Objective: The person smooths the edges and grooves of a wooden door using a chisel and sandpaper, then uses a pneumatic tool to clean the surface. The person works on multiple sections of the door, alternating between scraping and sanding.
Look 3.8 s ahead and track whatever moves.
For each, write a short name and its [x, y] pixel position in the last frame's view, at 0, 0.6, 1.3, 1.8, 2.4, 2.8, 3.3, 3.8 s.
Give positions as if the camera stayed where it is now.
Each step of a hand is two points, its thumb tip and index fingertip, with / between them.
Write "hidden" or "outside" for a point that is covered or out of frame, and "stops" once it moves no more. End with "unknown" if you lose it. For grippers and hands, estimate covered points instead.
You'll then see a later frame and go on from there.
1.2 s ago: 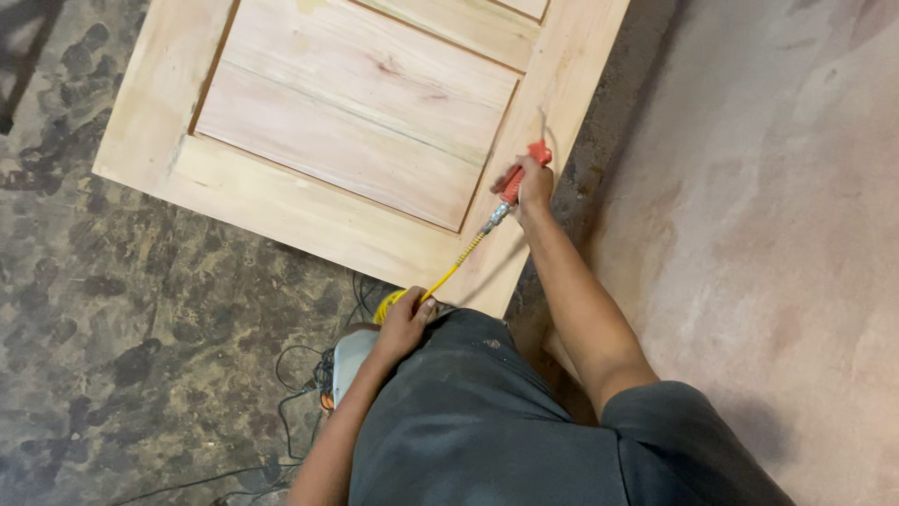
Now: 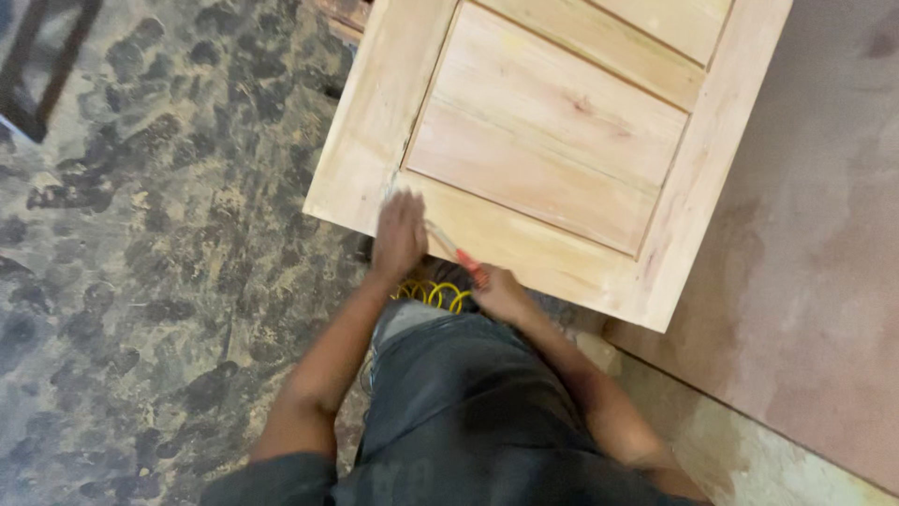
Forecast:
red air blow gun: [471, 268] [445, 229] [495, 83] [438, 109] [450, 138] [484, 120] [390, 112] [405, 109]
yellow coiled air hose: [433, 295] [411, 282] [413, 226] [282, 225] [252, 162] [303, 109] [316, 59] [345, 49]
left hand: [428, 213]/[425, 181] [418, 201]/[399, 153] [420, 231]/[406, 191] [297, 233]/[297, 239] [248, 165]/[248, 179] [299, 107]/[293, 118] [462, 37]/[478, 24] [500, 45]/[485, 46]
right hand: [468, 286]/[468, 271] [442, 242]/[446, 240] [474, 90]/[473, 91] [410, 105]/[409, 107] [426, 121]/[420, 121] [465, 103]/[463, 102] [366, 103]/[367, 100] [381, 91]/[383, 87]

